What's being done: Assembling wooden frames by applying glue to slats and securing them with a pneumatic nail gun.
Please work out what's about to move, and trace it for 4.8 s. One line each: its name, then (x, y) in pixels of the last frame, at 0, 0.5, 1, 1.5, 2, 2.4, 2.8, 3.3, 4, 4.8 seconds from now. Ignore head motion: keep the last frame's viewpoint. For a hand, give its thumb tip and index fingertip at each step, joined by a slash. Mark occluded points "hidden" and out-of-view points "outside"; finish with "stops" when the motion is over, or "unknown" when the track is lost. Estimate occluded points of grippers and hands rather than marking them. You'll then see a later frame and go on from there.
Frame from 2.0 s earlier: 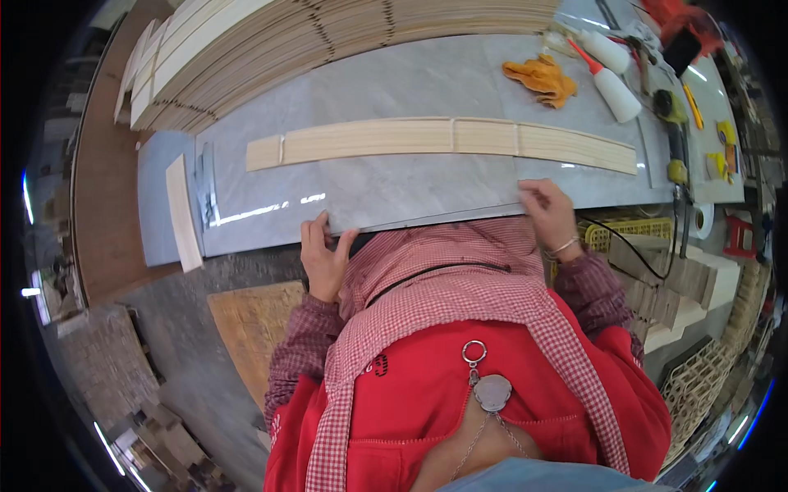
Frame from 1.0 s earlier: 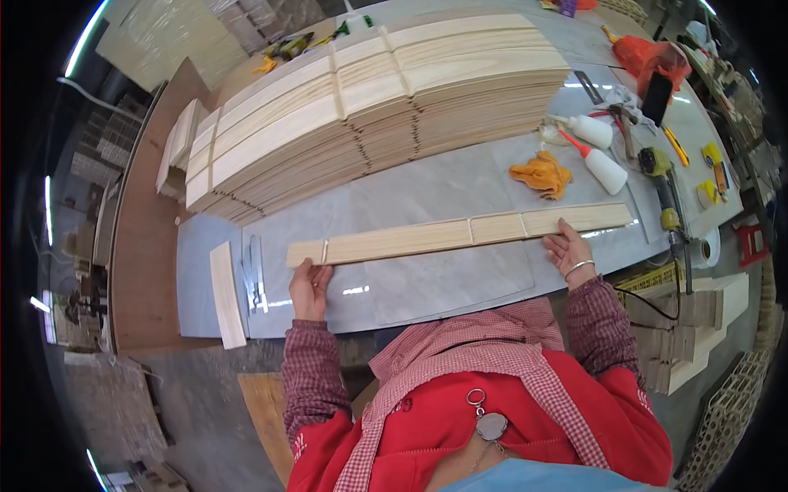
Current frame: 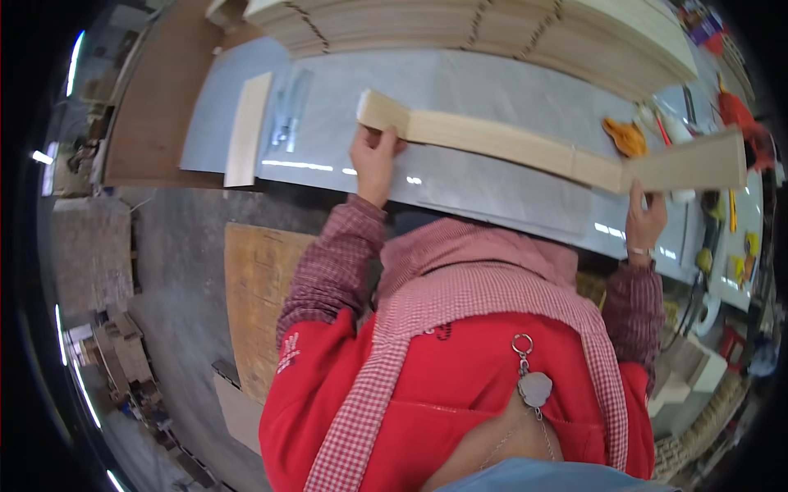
foldable wooden frame slat: (542, 150) (522, 149) (518, 140) (522, 143) (520, 143) (509, 143) (516, 145) (521, 158) (519, 160) (529, 149)
yellow-green pneumatic nail gun: (712, 221) (712, 221) (712, 221) (712, 221) (712, 221) (712, 221) (712, 221) (711, 227) (730, 257) (727, 190)
left hand: (392, 131)/(387, 123) (396, 134)/(391, 129) (441, 154)/(434, 142) (448, 149)/(447, 102) (454, 157)/(457, 105) (457, 159)/(459, 109) (452, 155)/(456, 108) (429, 158)/(425, 110) (425, 162)/(422, 113) (454, 152)/(459, 105)
right hand: (636, 185)/(642, 185) (622, 170)/(633, 140) (587, 174)/(579, 130) (577, 184)/(576, 139) (576, 185)/(574, 141) unknown

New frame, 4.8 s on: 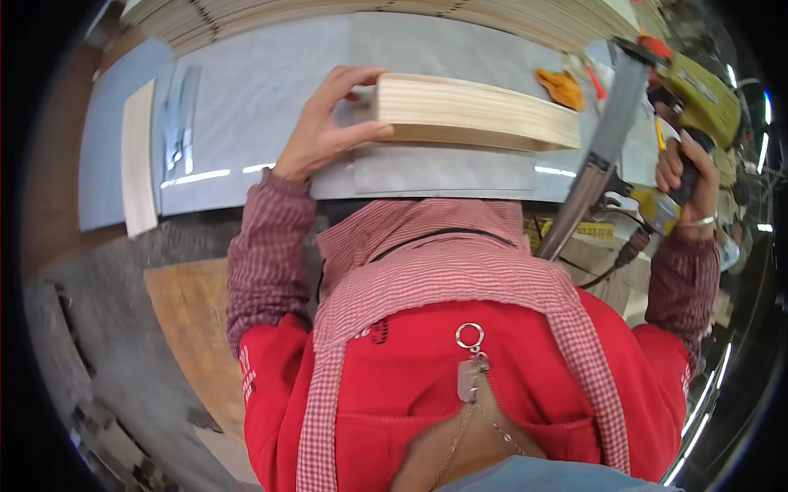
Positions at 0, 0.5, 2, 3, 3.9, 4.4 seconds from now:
foldable wooden frame slat: (478, 114) (462, 113) (509, 117) stops
yellow-green pneumatic nail gun: (671, 129) (686, 164) (669, 184) (662, 196) (655, 202) (654, 200)
strip of metal nails: hidden hidden (652, 116) (625, 136) (632, 150) hidden
left hand: (389, 132)/(385, 76) (377, 141)/(365, 74) (631, 121)/(626, 120) (612, 144)/(596, 142) (614, 163)/(623, 151) (616, 151)/(623, 126)
right hand: (683, 140)/(664, 123) (681, 169)/(667, 141) (668, 176)/(664, 166) (650, 189)/(648, 174) (644, 195)/(642, 180) (641, 192)/(639, 174)

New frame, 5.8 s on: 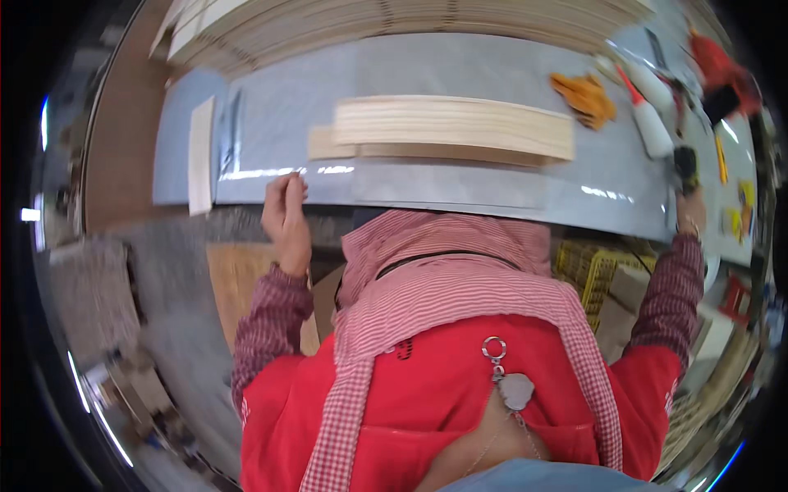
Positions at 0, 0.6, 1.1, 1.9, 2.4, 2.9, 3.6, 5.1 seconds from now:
foldable wooden frame slat: (453, 128) (462, 126) (460, 136) (444, 126) (468, 127) (470, 123) (479, 126) (471, 131)
yellow-green pneumatic nail gun: (685, 175) (696, 183) (676, 206) (608, 161) hidden hidden hidden hidden
left hand: (294, 185)/(298, 175) (335, 159)/(327, 119) (320, 162)/(314, 119) (354, 155)/(347, 99) (367, 155)/(360, 97) (374, 158)/(371, 101) (376, 158)/(370, 104) (378, 160)/(374, 107)
right hand: (681, 192)/(693, 189) (686, 198)/(703, 195) (659, 218)/(683, 211) (496, 133)/(495, 67) (428, 150)/(404, 103) unknown

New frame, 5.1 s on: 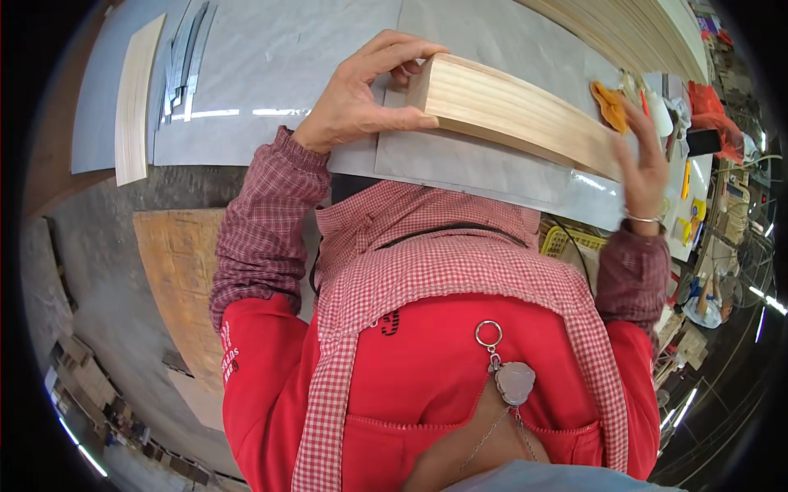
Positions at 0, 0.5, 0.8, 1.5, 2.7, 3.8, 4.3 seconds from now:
foldable wooden frame slat: (523, 116) (529, 114) (521, 112) (505, 110) (488, 107) (467, 101) (470, 113)
yellow-green pneumatic nail gun: hidden (646, 207) (653, 212) (694, 124) (600, 63) (617, 85) (604, 101)
left hand: (428, 128)/(446, 60) (424, 126)/(439, 57) (427, 126)/(442, 57) (430, 125)/(447, 55) (435, 131)/(451, 59) (422, 110)/(425, 103) (427, 114)/(428, 104)
right hand: (614, 138)/(624, 107) (634, 221)/(656, 216) (642, 213)/(659, 209) (684, 181)/(685, 174) (599, 125)/(585, 115) (600, 143)/(598, 112) (592, 167)/(568, 123)

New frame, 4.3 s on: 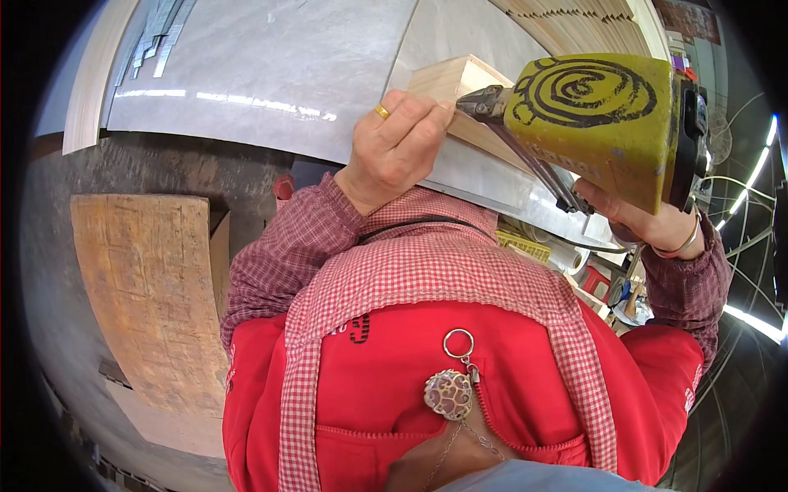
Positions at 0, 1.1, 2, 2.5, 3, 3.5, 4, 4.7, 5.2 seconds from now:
foldable wooden frame slat: (490, 125) (504, 124) (488, 99) (486, 101) (511, 108) stops
yellow-green pneumatic nail gun: (597, 135) (603, 158) (606, 212) (604, 226) (582, 223) (581, 231) (567, 221) (576, 220) (576, 220)
black smartphone: (645, 167) (645, 167) (645, 167) (645, 167) (645, 167) (645, 167) (643, 162) (644, 235) (479, 242)
left hand: (441, 117)/(453, 110) (398, 136)/(435, 100) (404, 61)/(391, 38) (413, 55)/(398, 32) (556, 197)/(549, 183) (562, 230)/(556, 229) (544, 227)/(534, 224) (507, 246)/(497, 230) (393, 214)/(390, 200)
right hand: (586, 188)/(579, 152) (596, 199)/(603, 166) (596, 218)/(606, 217) (593, 222)/(611, 229) (562, 216)/(591, 218) (603, 222)/(599, 215) (633, 165)/(632, 170) (616, 238)/(623, 228) (471, 255)/(468, 237)

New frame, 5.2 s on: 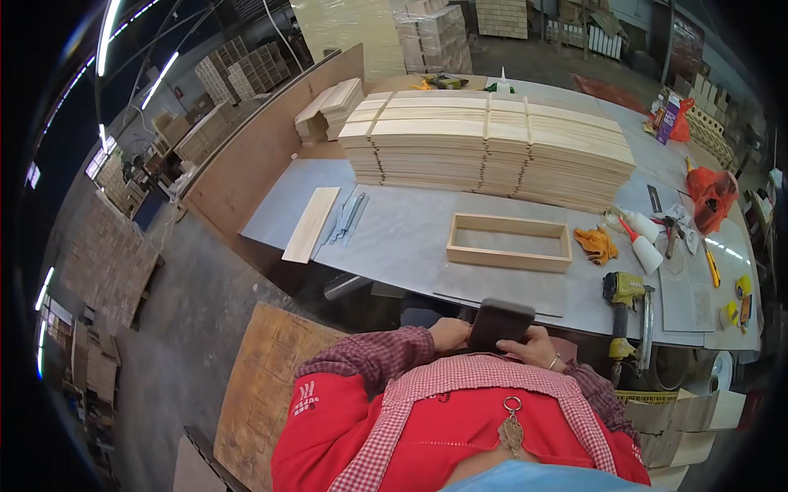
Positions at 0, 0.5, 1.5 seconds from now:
black smartphone: (501, 326) (522, 345) (520, 367)
left hand: (470, 344)/(470, 338) (476, 359)/(483, 356) (499, 350)/(499, 345)
right hand: (505, 342)/(504, 334) (516, 366)/(519, 351) (514, 383)/(519, 368)

